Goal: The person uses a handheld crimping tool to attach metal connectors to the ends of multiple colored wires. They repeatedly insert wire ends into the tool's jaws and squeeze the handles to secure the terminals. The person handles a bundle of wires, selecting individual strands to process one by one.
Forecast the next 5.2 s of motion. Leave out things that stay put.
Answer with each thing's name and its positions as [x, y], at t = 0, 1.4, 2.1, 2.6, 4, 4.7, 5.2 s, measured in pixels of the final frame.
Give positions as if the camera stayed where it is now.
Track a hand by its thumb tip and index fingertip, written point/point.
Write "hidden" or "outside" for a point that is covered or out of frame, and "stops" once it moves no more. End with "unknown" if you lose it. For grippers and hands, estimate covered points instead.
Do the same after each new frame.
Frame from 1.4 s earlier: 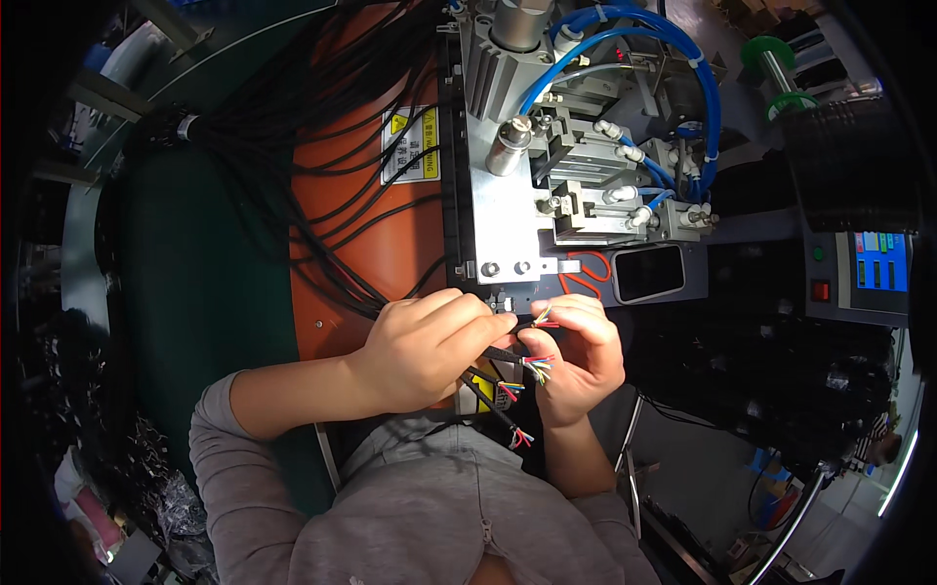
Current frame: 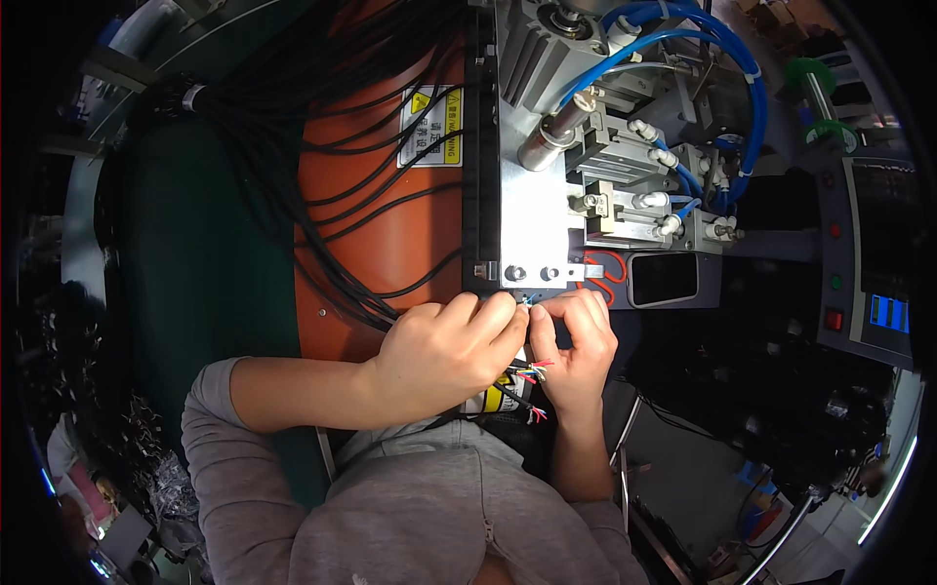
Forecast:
black cable with colored wire ends: [515, 366] [509, 346] [534, 332] [523, 323] [520, 305] hidden hidden
black cable with colored wire ends: hidden [506, 354] [525, 364] [520, 358] [530, 337] stops
black cable with colored wire ends: [509, 373] hidden [503, 378] [498, 375] [519, 345] [515, 361] [507, 390]
black cable with colored wire ends: [518, 401] [516, 387] [512, 426] [508, 426] [533, 372] [526, 391] [517, 407]
left hand: [488, 336]/[518, 307] [459, 325]/[463, 312] [504, 349]/[517, 321] [498, 338]/[501, 327] [494, 323]/[516, 301] [496, 339]/[518, 301] [507, 345]/[519, 330]
right hand: [539, 307]/[543, 316] [526, 327]/[529, 311] [531, 348]/[562, 322] [526, 316]/[548, 317] [536, 293]/[534, 297] [531, 348]/[541, 333] [532, 328]/[560, 316]

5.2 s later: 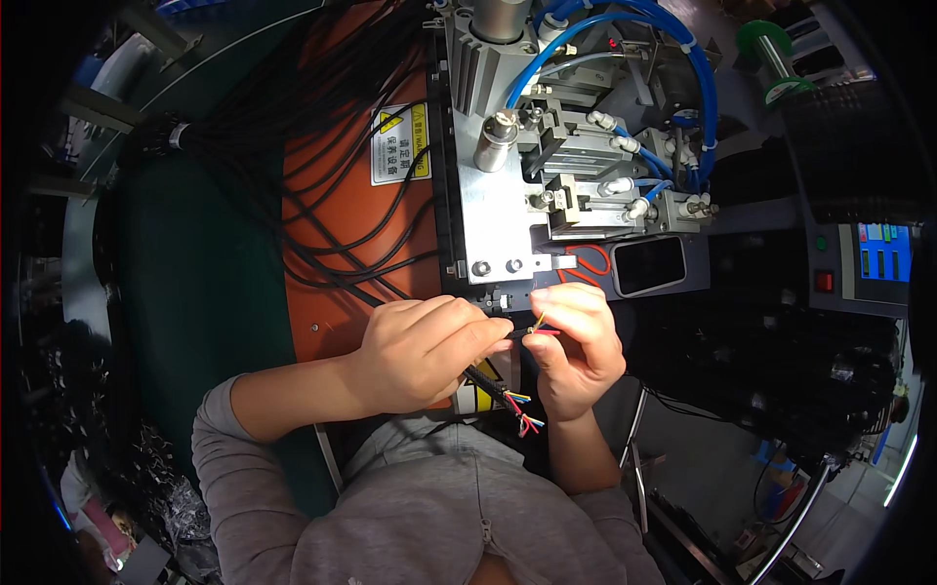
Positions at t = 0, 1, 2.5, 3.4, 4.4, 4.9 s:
black cable with colored wire ends: [517, 333] [506, 311] hidden hidden hidden hidden
black cable with colored wire ends: [493, 386] [504, 383] [509, 318] [513, 314] [508, 303] [506, 297]
black cable with colored wire ends: [505, 402] [506, 390] [508, 385] [510, 389] [519, 367] [517, 361]
left hand: [490, 344]/[499, 327] [470, 339]/[503, 307] [492, 337]/[496, 314] [478, 340]/[503, 316] [484, 325]/[486, 315] [477, 319]/[496, 299]
right hand: [511, 324]/[536, 309] [520, 302]/[526, 303] [502, 324]/[533, 313] [531, 318]/[532, 310] [520, 300]/[522, 292] [518, 294]/[525, 294]

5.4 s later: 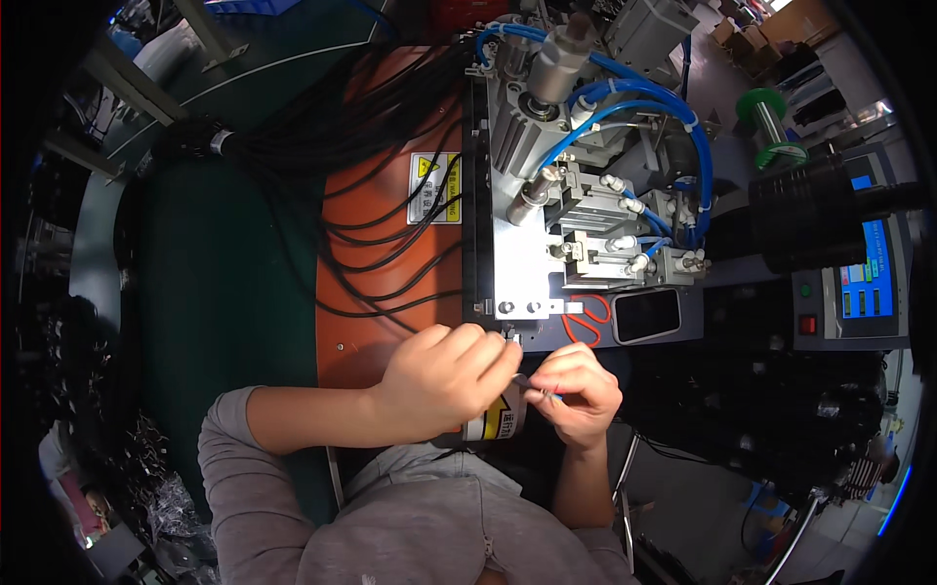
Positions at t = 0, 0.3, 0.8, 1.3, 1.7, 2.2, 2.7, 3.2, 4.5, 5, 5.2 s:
black cable with colored wire ends: [523, 383] [526, 369] [521, 352] [523, 361] [521, 345] [519, 343] [513, 343] [512, 339] hidden hidden hidden
left hand: [486, 369]/[507, 347] [502, 376]/[510, 359] [495, 365]/[505, 353] [483, 373]/[512, 350] [485, 372]/[515, 349] [484, 366]/[509, 340] [484, 359]/[510, 341] [486, 355]/[502, 338] [472, 80]/[424, 60] [440, 112]/[441, 71] [449, 98]/[445, 85]
right hand: [522, 394]/[532, 381] [530, 378]/[559, 360] [523, 349]/[543, 352] [528, 370]/[539, 367] [533, 342]/[539, 341] [529, 339]/[534, 342] [522, 337]/[525, 346] [527, 332]/[530, 337] [442, 420]/[437, 409] [454, 395]/[460, 392] [456, 393]/[461, 388]

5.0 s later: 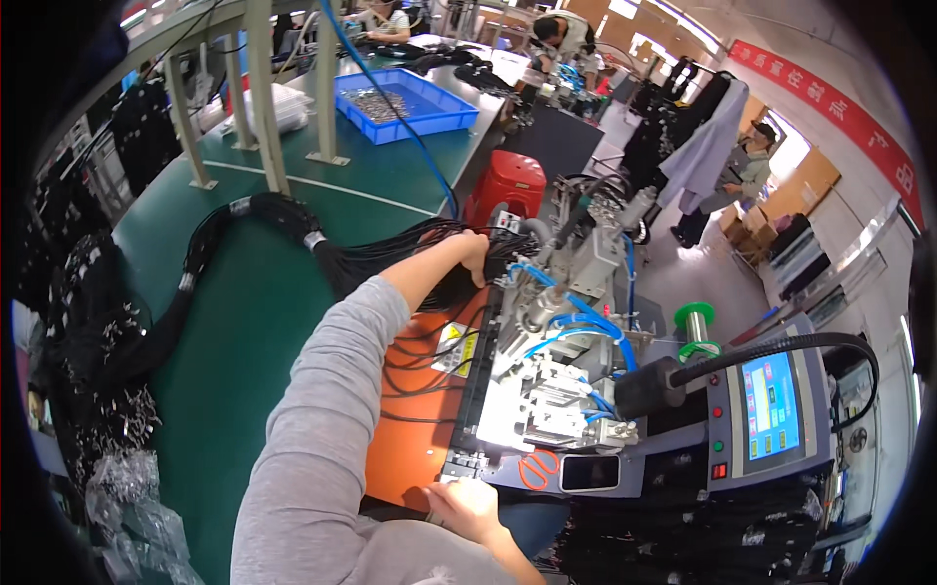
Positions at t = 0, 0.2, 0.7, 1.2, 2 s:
bundle of black cables: [340, 263] [348, 266] [341, 262] [322, 260] [391, 134]
left hand: [472, 289]/[481, 254] [482, 280]/[481, 267] [474, 201]/[475, 208] [382, 248]/[400, 245] [420, 145]/[391, 142]
right hand: [426, 492]/[432, 490] [429, 490]/[435, 487] [412, 514]/[416, 509] [462, 523]/[465, 519] [447, 494]/[453, 488]

